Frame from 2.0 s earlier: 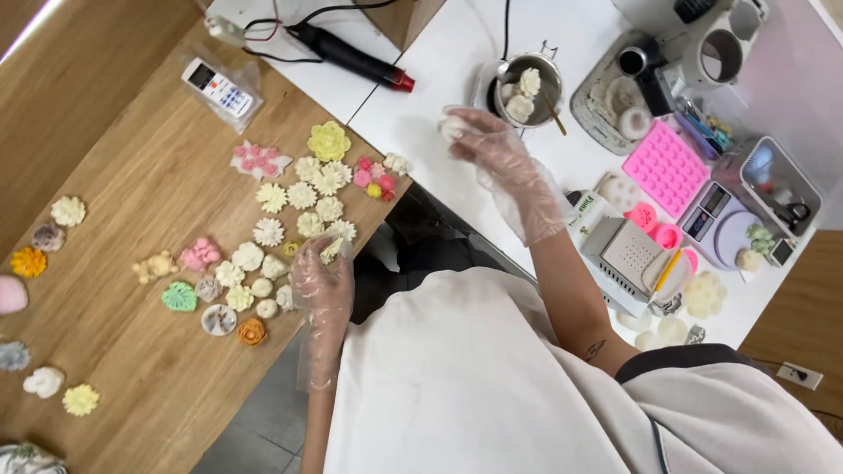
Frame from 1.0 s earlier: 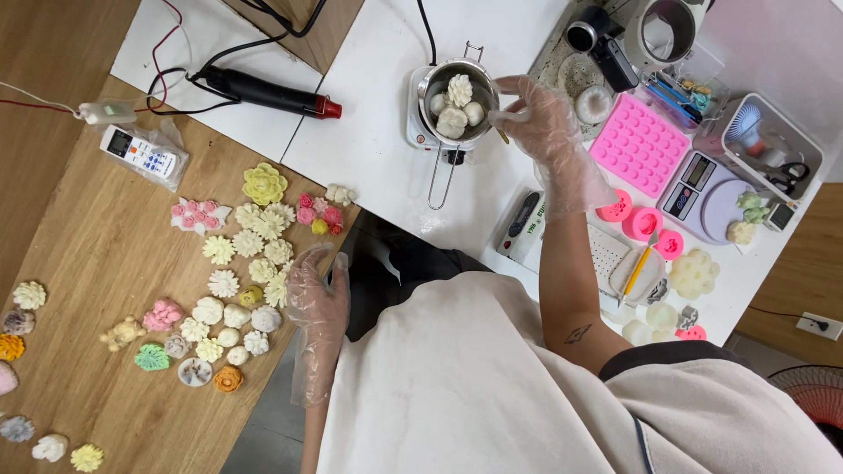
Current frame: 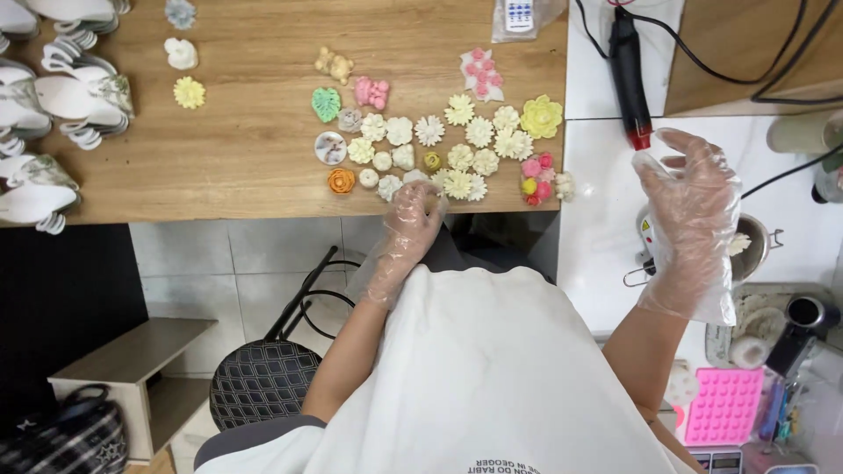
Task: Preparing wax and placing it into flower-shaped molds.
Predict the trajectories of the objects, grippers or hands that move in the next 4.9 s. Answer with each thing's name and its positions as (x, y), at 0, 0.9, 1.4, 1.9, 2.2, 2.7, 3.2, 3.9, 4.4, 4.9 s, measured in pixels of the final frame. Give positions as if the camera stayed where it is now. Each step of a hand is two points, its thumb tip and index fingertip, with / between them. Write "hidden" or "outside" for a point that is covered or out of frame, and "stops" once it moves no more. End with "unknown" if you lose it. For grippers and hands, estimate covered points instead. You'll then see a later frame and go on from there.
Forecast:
white wax flower: (399, 130) (388, 135) (398, 133) (510, 139) (712, 183) (747, 227) stops
beige wax teddy bear: (333, 63) (333, 63) (333, 63) (333, 63) (333, 63) (333, 63) (333, 63) (333, 63) (333, 63) (341, 143)
left hand: (442, 204)/(436, 190) (371, 139)/(373, 126) (404, 145)/(404, 121) (517, 155)/(508, 112) (707, 211)/(723, 164) (668, 182)/(685, 143) (383, 214)/(362, 198) (356, 189)/(351, 175) (333, 185)/(319, 170) (327, 130)/(322, 120)
right hand: (639, 165)/(664, 139) (597, 170)/(619, 143) (630, 209)/(654, 190) (755, 261)/(805, 275) (767, 262)/(815, 275) (768, 257)/(817, 262) (731, 198)/(777, 182) (648, 219)/(689, 200) (689, 265)/(716, 240) (682, 271)/(692, 246)

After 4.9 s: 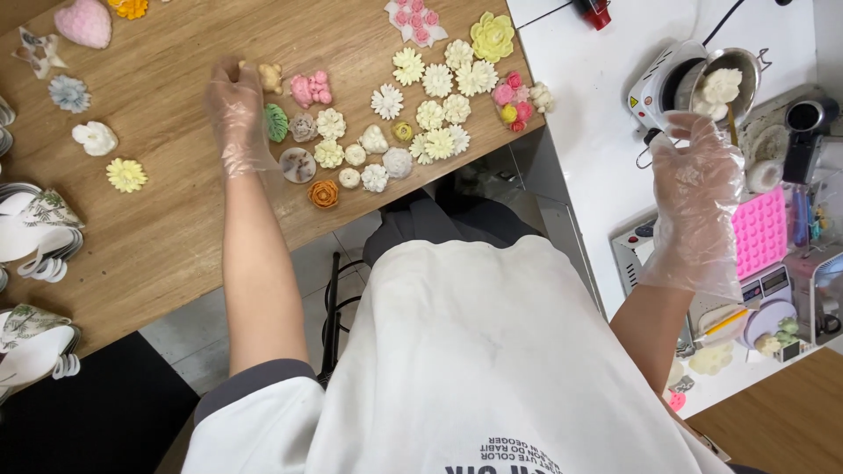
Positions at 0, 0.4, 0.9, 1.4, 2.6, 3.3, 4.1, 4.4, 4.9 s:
small gold spoon: (732, 126) (732, 126) (732, 126) (732, 126) (732, 126) (712, 155) (759, 93) (794, 80) (742, 92)
beige wax teddy bear: (265, 76) (327, 80) (327, 40) stops
green wax leaf: (274, 122) (279, 126) (283, 129) (311, 112) (299, 58) stops
pink wax teddy bear: (311, 88) (354, 110) (355, 78) stops
left hand: (247, 66)/(239, 54) (318, 67)/(317, 61) (252, 107)/(246, 108) (286, 104)/(283, 111) (312, 114)/(301, 110) outside (725, 102)/(675, 81) (626, 134)/(594, 114) (608, 116)/(602, 129)
right hand: (663, 148)/(672, 118) (672, 163)/(681, 140) (698, 164)/(698, 148) (725, 170)/(733, 150) (736, 194)/(755, 181) (690, 169)/(724, 157) (786, 71)/(762, 79) (839, 69)/(793, 69) (764, 81)/(749, 86)

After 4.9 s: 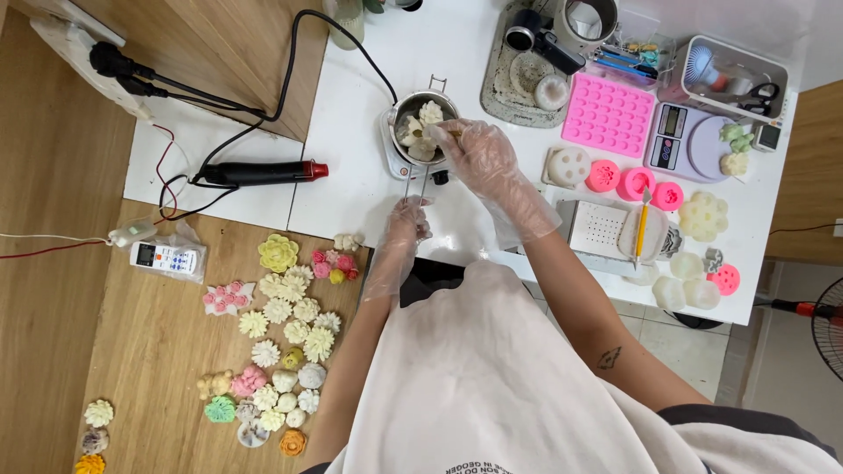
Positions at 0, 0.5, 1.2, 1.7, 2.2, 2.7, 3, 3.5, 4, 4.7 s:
small gold spoon: (448, 132) (455, 122) (494, 103) (502, 120) (513, 115) (510, 116) (501, 110) (516, 102) (515, 105) (504, 112)
left hand: (419, 198)/(428, 203) (411, 200)/(423, 206) (409, 197)/(421, 204) (412, 177)/(425, 189) stops
right hand: (440, 131)/(444, 130) (443, 118)/(439, 120) (496, 95)/(486, 100) (508, 113)/(490, 122) (524, 107)/(503, 118) (511, 109)/(497, 122) (498, 111)/(491, 114) (516, 93)/(489, 107) (496, 105)/(488, 112) (479, 116)/(481, 116)

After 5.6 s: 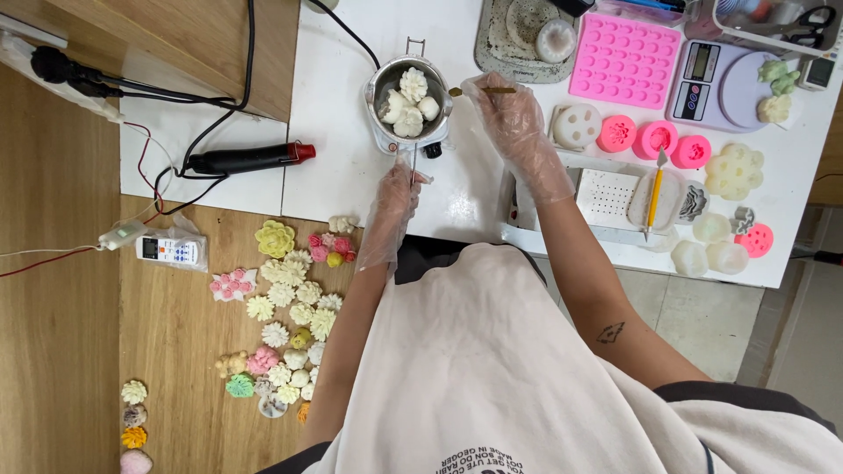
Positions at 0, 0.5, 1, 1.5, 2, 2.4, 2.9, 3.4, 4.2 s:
small gold spoon: (483, 91) (482, 85) (482, 83) (479, 85) (485, 92) (486, 104) (474, 125) (470, 136) (473, 102)
right hand: (470, 88)/(473, 84) (466, 83)/(470, 83) (465, 79)/(471, 81) (468, 83)/(468, 79) (475, 91)/(473, 81) (474, 99)/(473, 95) (474, 118)/(468, 116) (466, 138)/(467, 129) (487, 109)/(490, 107)

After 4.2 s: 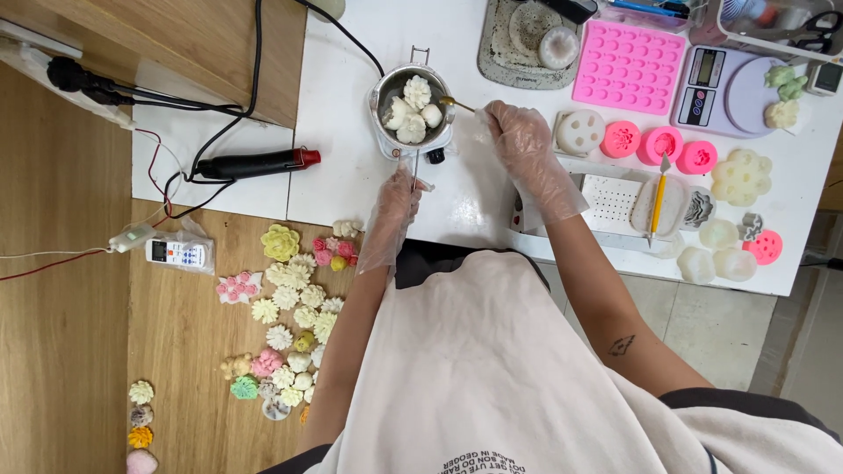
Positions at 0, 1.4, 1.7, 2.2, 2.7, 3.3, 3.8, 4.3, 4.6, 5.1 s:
small gold spoon: (472, 109) (466, 108) (464, 123) (450, 106) (434, 90) (399, 99) (386, 125) stops
black heat gun with red nozzle: (258, 165) (258, 165) (258, 165) (258, 165) (258, 165) (258, 165) (258, 165) (275, 172) (277, 181) (311, 242)
left hand: (400, 161)/(419, 187) (402, 165)/(421, 188) (402, 163)/(422, 188) (404, 163)/(423, 187) (402, 167)/(423, 188) (357, 240)/(378, 246) (294, 319)/(325, 314) (285, 386)/(310, 373) (260, 385)/(287, 370) (298, 326)/(310, 304)
right hand: (485, 116)/(487, 114) (481, 126)/(469, 107) (481, 139)/(466, 121) (459, 128)/(457, 112) (430, 113)/(430, 106) (385, 126)/(377, 119) (287, 222)/(264, 205) (251, 187)/(228, 169) (242, 210)/(230, 173) (274, 300)/(256, 255)

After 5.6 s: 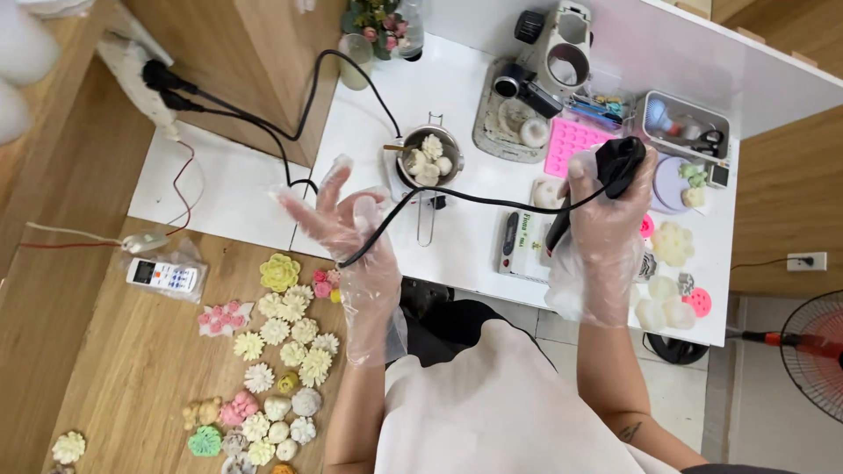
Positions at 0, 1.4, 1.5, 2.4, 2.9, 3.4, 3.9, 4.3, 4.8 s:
black heat gun with red nozzle: (595, 187) (515, 163) (515, 166) (514, 164) (517, 165) (517, 166) (517, 169) (515, 175) (520, 165)
left hand: (374, 204)/(287, 191) (537, 189)/(563, 163) (533, 187)/(565, 163) (531, 176)/(566, 153) (532, 170)/(569, 151) (537, 173)/(574, 152) (535, 179)/(573, 158) (537, 180)/(576, 160) (522, 184)/(575, 161)
right hand: (573, 157)/(601, 155) (576, 141)/(555, 149) (573, 144)/(553, 151) (532, 152)/(562, 142) (575, 148)/(556, 153) (576, 146)/(557, 154) (574, 150)/(557, 158) (573, 155)/(559, 164) (576, 146)/(564, 155)

